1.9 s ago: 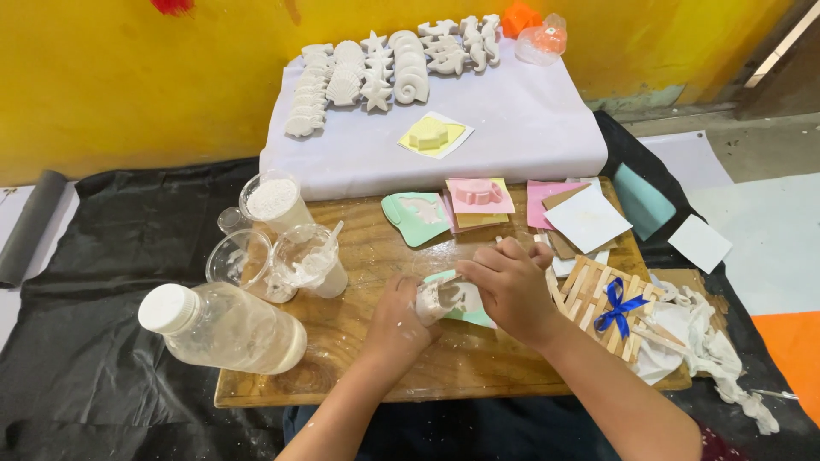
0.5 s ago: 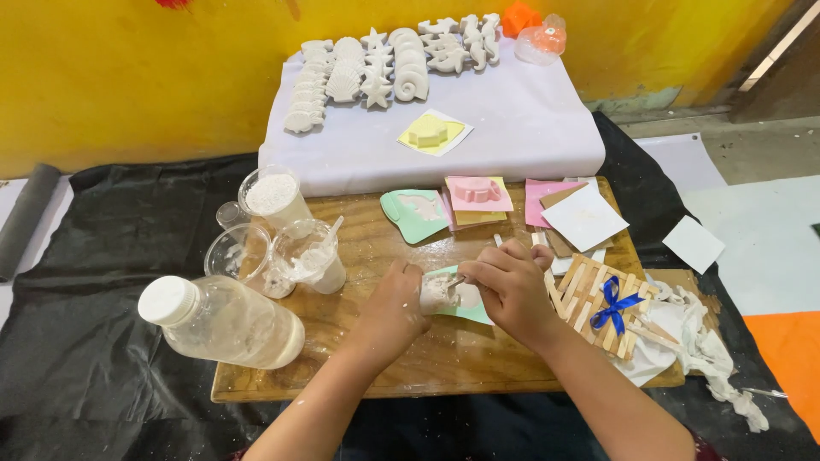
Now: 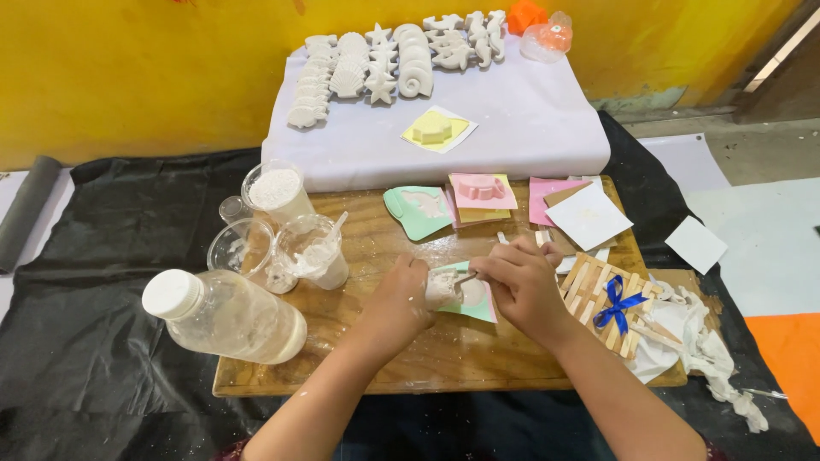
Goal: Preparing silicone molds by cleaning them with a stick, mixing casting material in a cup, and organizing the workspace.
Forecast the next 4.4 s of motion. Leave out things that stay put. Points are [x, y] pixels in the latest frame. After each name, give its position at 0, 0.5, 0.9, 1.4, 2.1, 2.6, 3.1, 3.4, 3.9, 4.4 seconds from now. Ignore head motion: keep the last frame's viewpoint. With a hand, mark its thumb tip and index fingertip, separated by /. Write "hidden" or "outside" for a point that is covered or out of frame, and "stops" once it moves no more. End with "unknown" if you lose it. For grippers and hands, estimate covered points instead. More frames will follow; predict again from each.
thin stirring stick: [464, 278] [471, 268] [478, 279] [473, 279] [480, 279] [490, 284] stops
left hand: [427, 318]/[424, 283] [432, 312]/[428, 279] [426, 313]/[422, 279] [419, 302]/[419, 279] [421, 297]/[425, 278] [412, 296]/[423, 269] [403, 298]/[423, 266] [398, 301]/[430, 270] [403, 310]/[437, 277] [402, 298]/[435, 274]
right hand: [479, 264]/[475, 276] [484, 258]/[478, 264] [500, 267]/[488, 276] [495, 271]/[484, 276] [492, 278]/[484, 279] [518, 286]/[511, 287] [527, 297]/[515, 295] [542, 299]/[520, 294] stops

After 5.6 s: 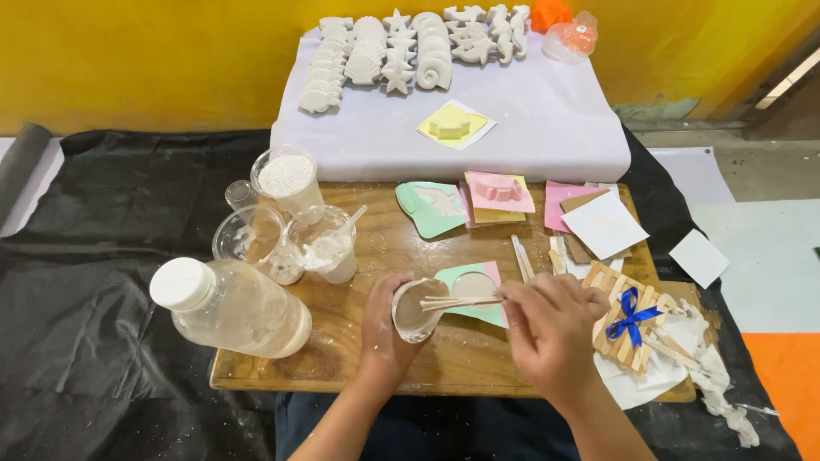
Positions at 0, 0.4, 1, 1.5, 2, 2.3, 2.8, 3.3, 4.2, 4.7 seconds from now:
small clear mixing cup: [418, 309] [430, 309] [461, 273] [471, 278] [464, 275] [464, 274] [464, 275] stops
thin stirring stick: [461, 301] [434, 295] [487, 273] [515, 278] [517, 280] [526, 276] [506, 278] [494, 288] [494, 303] [514, 302]
left hand: [435, 321]/[413, 279] [444, 322]/[427, 283] [430, 282]/[448, 262] [423, 283]/[452, 262] [415, 278]/[446, 256] [418, 281]/[449, 254] [435, 287]/[465, 252] [429, 291]/[460, 256] [421, 283]/[437, 270] [415, 292]/[442, 258]
right hand: [515, 298]/[498, 303] [475, 286]/[462, 290] [525, 271]/[490, 272] [528, 281]/[505, 275] [539, 284]/[516, 275] [542, 284]/[517, 276] [506, 287]/[492, 277] [512, 293]/[489, 288] [492, 319]/[483, 316] [507, 314]/[508, 307]

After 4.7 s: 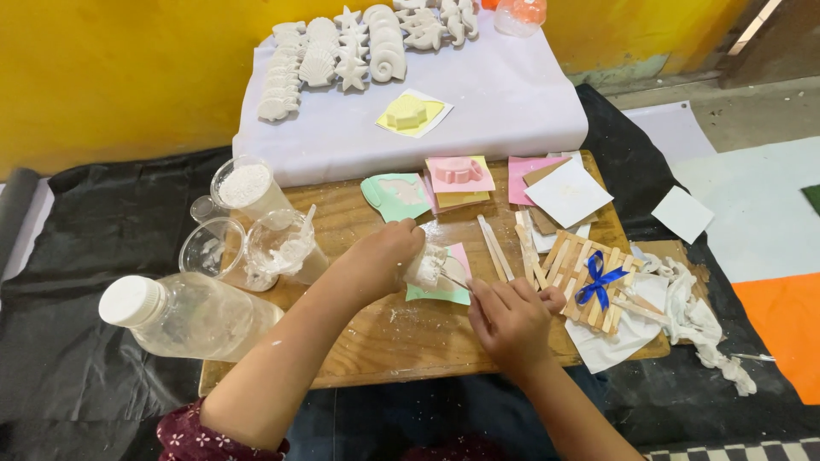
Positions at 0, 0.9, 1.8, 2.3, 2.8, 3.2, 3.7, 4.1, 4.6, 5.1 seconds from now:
small clear mixing cup: [427, 266] [375, 281] [329, 304] [341, 296] [330, 300] stops
thin stirring stick: [456, 282] [474, 274] [332, 271] stops
green and pink mold with round cavity: [447, 278] [447, 278] [438, 273] [433, 275] [431, 277] [430, 279] [428, 279] [409, 274] [382, 259] [366, 250]
left hand: [387, 284]/[410, 247] [403, 297]/[382, 261] [357, 306]/[327, 283] [363, 298]/[336, 285] [364, 311]/[307, 289] [388, 365]/[357, 339] [413, 321]/[392, 296] [401, 319]/[378, 286] [389, 314]/[362, 281] [387, 308]/[360, 278]
right hand: [469, 294]/[470, 288] [505, 281]/[502, 284] [474, 271]/[471, 264] [463, 279]/[466, 265] [463, 282]/[467, 266] [470, 273]/[462, 267] [460, 261]/[456, 253] [445, 260]/[440, 253] [417, 253]/[412, 246] [399, 261]/[406, 233]

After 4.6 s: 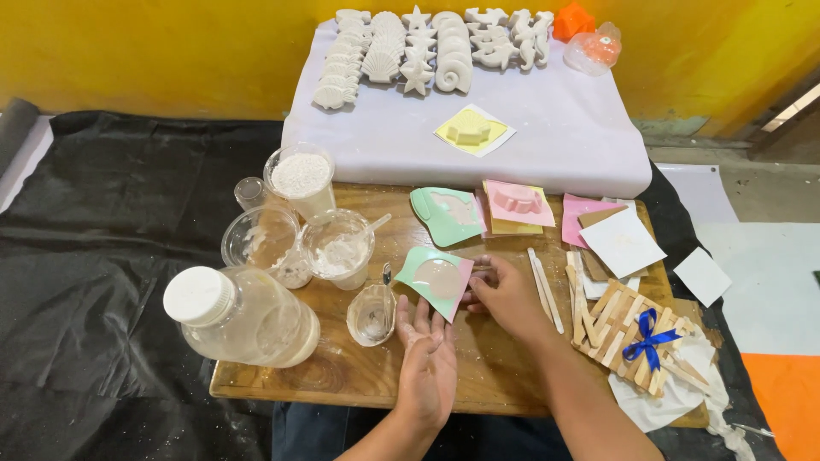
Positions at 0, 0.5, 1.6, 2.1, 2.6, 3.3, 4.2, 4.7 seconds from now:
green and pink mold with round cavity: [436, 278] [421, 265] [378, 218] stops
popsicle stick fan with blue bow: [638, 337] [638, 337] [638, 337] [638, 337] [633, 339] [526, 201] [492, 140] [497, 135]
left hand: [434, 336]/[402, 294] [432, 330]/[402, 292] [427, 406]/[443, 398] [444, 437]/[438, 394] [454, 392]/[453, 376] [439, 393]/[446, 387] [448, 392]/[444, 378] [449, 392]/[445, 378]
right hand: [470, 277]/[464, 268] [450, 282]/[457, 253] [394, 248]/[403, 219] [703, 345]/[686, 328] [674, 378]/[685, 371] [619, 170]/[589, 174] [558, 116]/[529, 111] [558, 111]/[525, 110]

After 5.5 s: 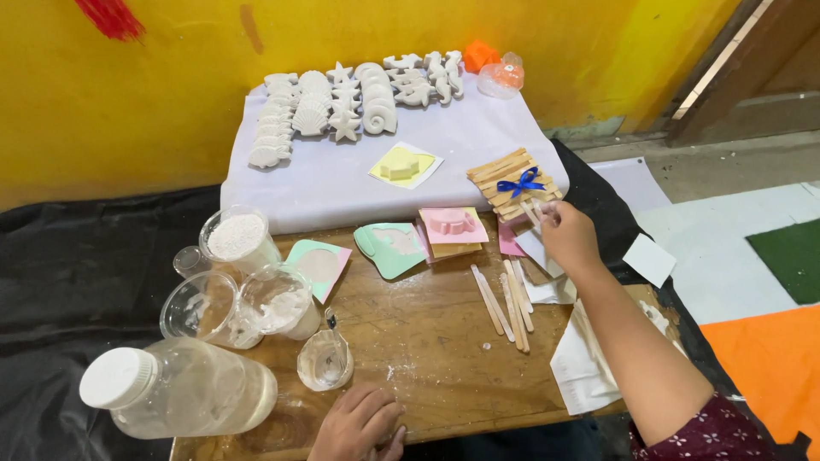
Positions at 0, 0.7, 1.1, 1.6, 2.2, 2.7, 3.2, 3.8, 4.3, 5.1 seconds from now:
white tissue: [586, 369] [509, 384] [397, 409] [416, 338] [380, 365] [443, 372] [490, 367] [558, 378] [598, 346] [574, 352]
left hand: [403, 424]/[399, 412] [430, 383]/[431, 363] [426, 368]/[425, 360] [371, 400]/[372, 394] [352, 409]/[319, 407] [352, 411]/[319, 412] [348, 409]/[313, 415] [348, 408]/[310, 415] [345, 406]/[307, 411] [339, 405]/[301, 405]
right hand: [550, 219]/[541, 212] [543, 344]/[522, 331] [395, 426]/[381, 419] [420, 294]/[417, 288] [378, 384]/[362, 361] [438, 381]/[434, 367] [487, 365]/[482, 345] [564, 379]/[561, 358] [607, 339]/[608, 335] [539, 294]/[539, 287]

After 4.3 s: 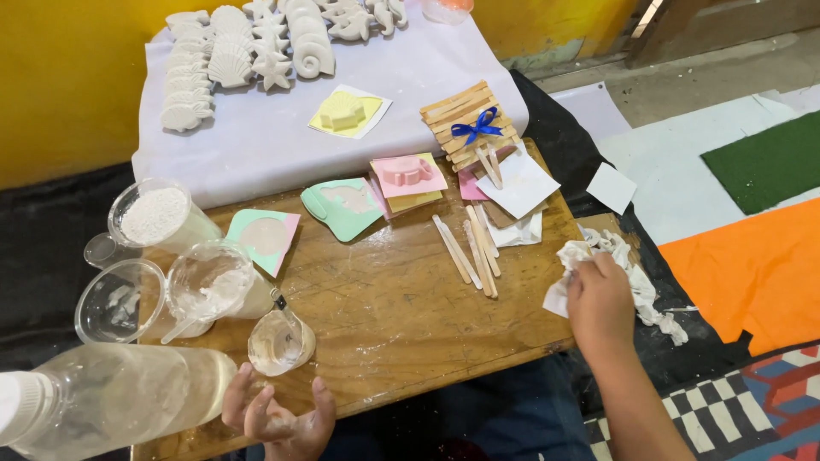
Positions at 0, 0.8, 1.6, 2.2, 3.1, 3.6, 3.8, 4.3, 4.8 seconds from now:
green dolphin mold: [342, 206] [342, 206] [372, 280] [389, 314] [387, 311] [386, 312] [386, 311] [359, 317] [356, 308]
white tissue: [566, 282] [543, 291] stops
brown cardboard square: hidden hidden hidden [469, 174] [533, 166] [549, 162] [570, 168] [402, 295] [397, 305]
left hand: [315, 380]/[271, 394] [308, 379]/[264, 388] [327, 398]/[312, 406] [392, 354]/[386, 346] [388, 353]/[367, 327] [390, 353]/[366, 326] [389, 354]/[366, 326] [370, 354]/[355, 325] [380, 352]/[343, 323]
right hand: [575, 273]/[576, 269] [506, 238]/[505, 230] [393, 296]/[382, 308] [537, 189]/[552, 173] [554, 186]/[537, 177] [560, 159]/[560, 164] [591, 160]/[598, 148] [424, 314]/[415, 312] [408, 351]/[405, 321]

